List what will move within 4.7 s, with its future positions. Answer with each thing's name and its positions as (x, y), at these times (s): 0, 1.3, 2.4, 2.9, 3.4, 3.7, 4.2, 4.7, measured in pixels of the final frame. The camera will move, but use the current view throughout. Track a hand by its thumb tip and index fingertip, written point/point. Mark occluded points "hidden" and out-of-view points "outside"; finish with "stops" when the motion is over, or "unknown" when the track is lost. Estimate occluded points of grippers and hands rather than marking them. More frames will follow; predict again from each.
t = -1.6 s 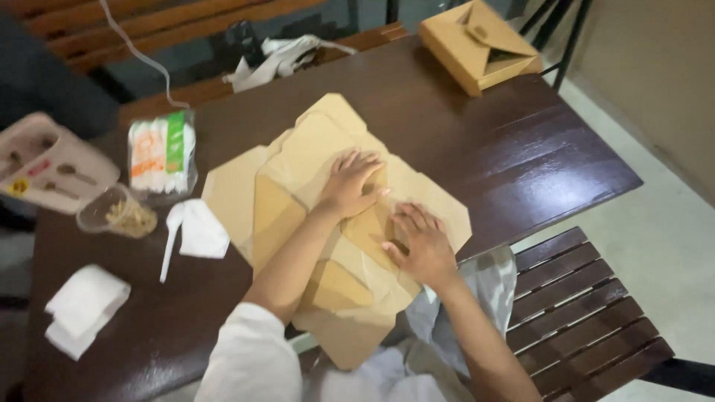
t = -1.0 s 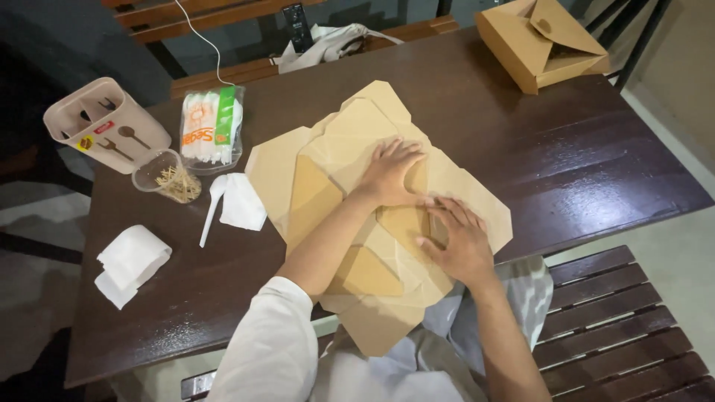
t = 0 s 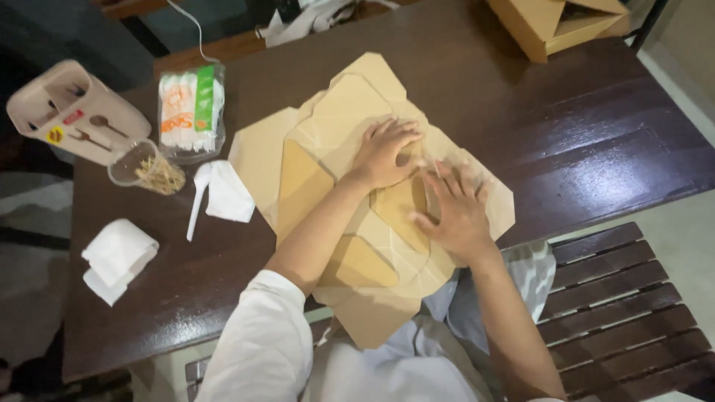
left hand: (422, 162)/(422, 136) (419, 159)/(423, 140) (415, 153)/(421, 141) (419, 162)/(421, 141) (409, 147)/(419, 140) (409, 143)/(415, 136) (411, 145)/(413, 138) (415, 149)/(415, 136)
right hand: (410, 218)/(424, 175) (413, 212)/(429, 156) (412, 252)/(428, 178) (417, 220)/(436, 175) (411, 157)/(425, 126) (411, 178)/(422, 136) (411, 192)/(420, 145) (419, 166)/(425, 140)

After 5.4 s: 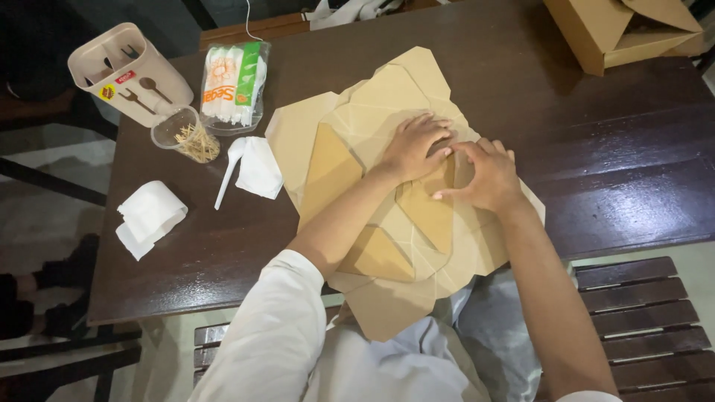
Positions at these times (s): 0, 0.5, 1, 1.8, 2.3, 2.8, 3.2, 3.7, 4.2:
left hand: (449, 150)/(448, 136) (449, 151)/(449, 136) (450, 151)/(449, 138) (449, 150)/(449, 136) (448, 151)/(448, 136) (448, 150)/(449, 135) (448, 150)/(450, 135) (450, 149)/(450, 136) (390, 142)/(360, 113)
right hand: (440, 196)/(453, 150) (446, 175)/(456, 148) (445, 171)/(457, 150) (440, 180)/(454, 148) (439, 192)/(452, 151) (444, 188)/(453, 149) (442, 191)/(454, 150) (448, 175)/(455, 148) (441, 188)/(455, 154)

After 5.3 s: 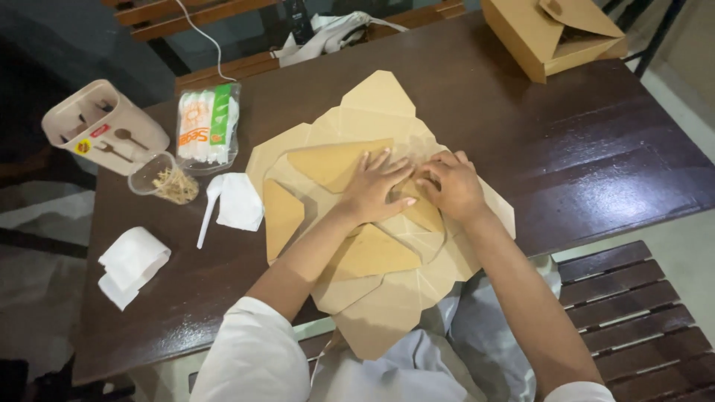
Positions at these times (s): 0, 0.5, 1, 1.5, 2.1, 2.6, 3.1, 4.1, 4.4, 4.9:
flat brown cardboard box blank with folded flaps: (352, 212) (350, 214) (353, 202) (358, 204) (360, 197) (362, 196) (351, 198) (354, 192) stops
left hand: (411, 204)/(415, 168) (412, 220)/(412, 169) (415, 166)/(423, 153) (410, 162)/(415, 150) (408, 156)/(409, 145) (411, 144)/(411, 135) (411, 152)/(409, 141) (410, 151)/(413, 147) (410, 149)/(416, 142) (409, 148)/(415, 141)
right hand: (420, 187)/(418, 173) (428, 230)/(429, 183) (434, 196)/(439, 186) (417, 154)/(426, 153) (428, 167)/(422, 173) (443, 168)/(435, 178) (419, 191)/(417, 194) (422, 160)/(422, 165) (430, 169)/(426, 177) (412, 175)/(432, 157)

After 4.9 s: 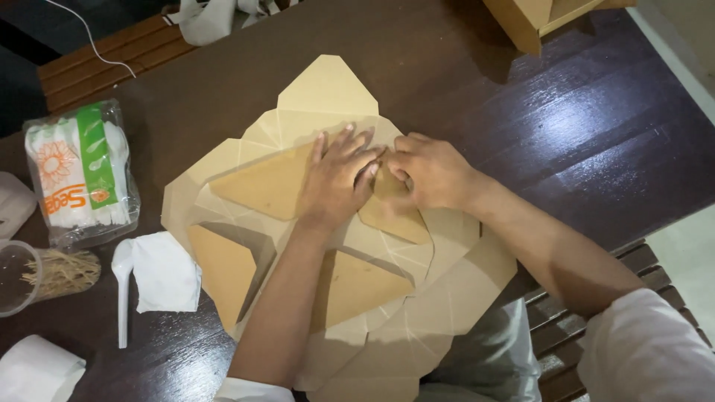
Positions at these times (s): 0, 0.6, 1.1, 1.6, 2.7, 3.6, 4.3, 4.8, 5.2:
right hand: (387, 201)/(409, 176) (395, 203)/(410, 173) (393, 214)/(405, 174) (385, 226)/(398, 185) (395, 214)/(417, 178) (386, 213)/(405, 177) (407, 202)/(427, 164) (401, 204)/(420, 167) (399, 216)/(410, 175)

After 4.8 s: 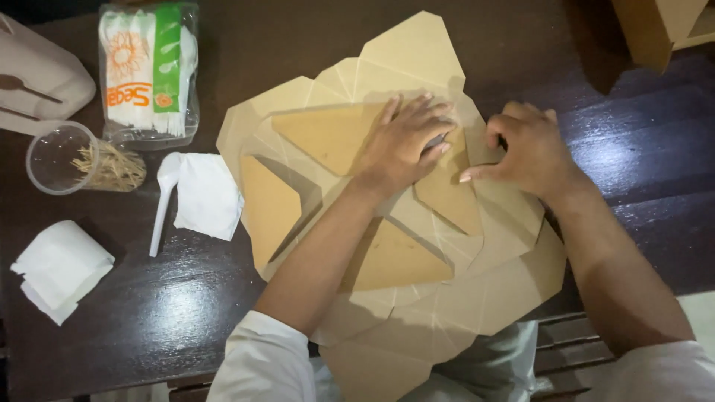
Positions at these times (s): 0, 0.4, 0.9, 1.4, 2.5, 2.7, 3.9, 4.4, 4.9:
right hand: (456, 190)/(487, 157) (449, 203)/(474, 164) (442, 180)/(472, 159) (446, 180)/(471, 148) (416, 191)/(430, 181) (415, 199)/(436, 187) (434, 180)/(443, 183) (426, 190)/(439, 192) (412, 204)/(433, 205)

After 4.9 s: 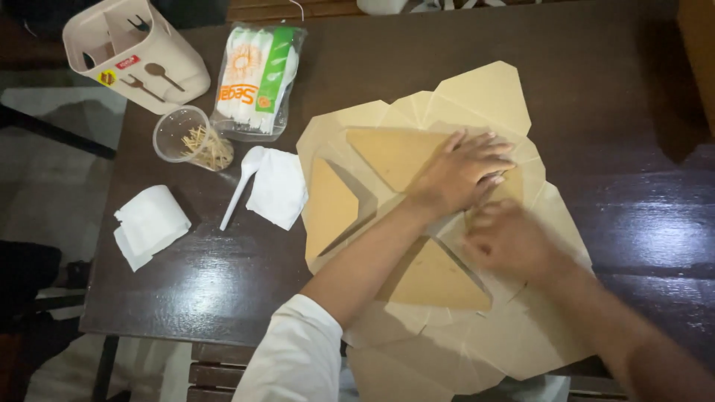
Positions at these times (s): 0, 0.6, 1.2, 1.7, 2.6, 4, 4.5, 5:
right hand: (462, 235)/(481, 240) (497, 229)/(491, 229) (494, 215)/(504, 225) (476, 221)/(489, 229) (532, 196)/(558, 173) (492, 210)/(505, 204) (475, 218)/(494, 226) (470, 231)/(481, 240)

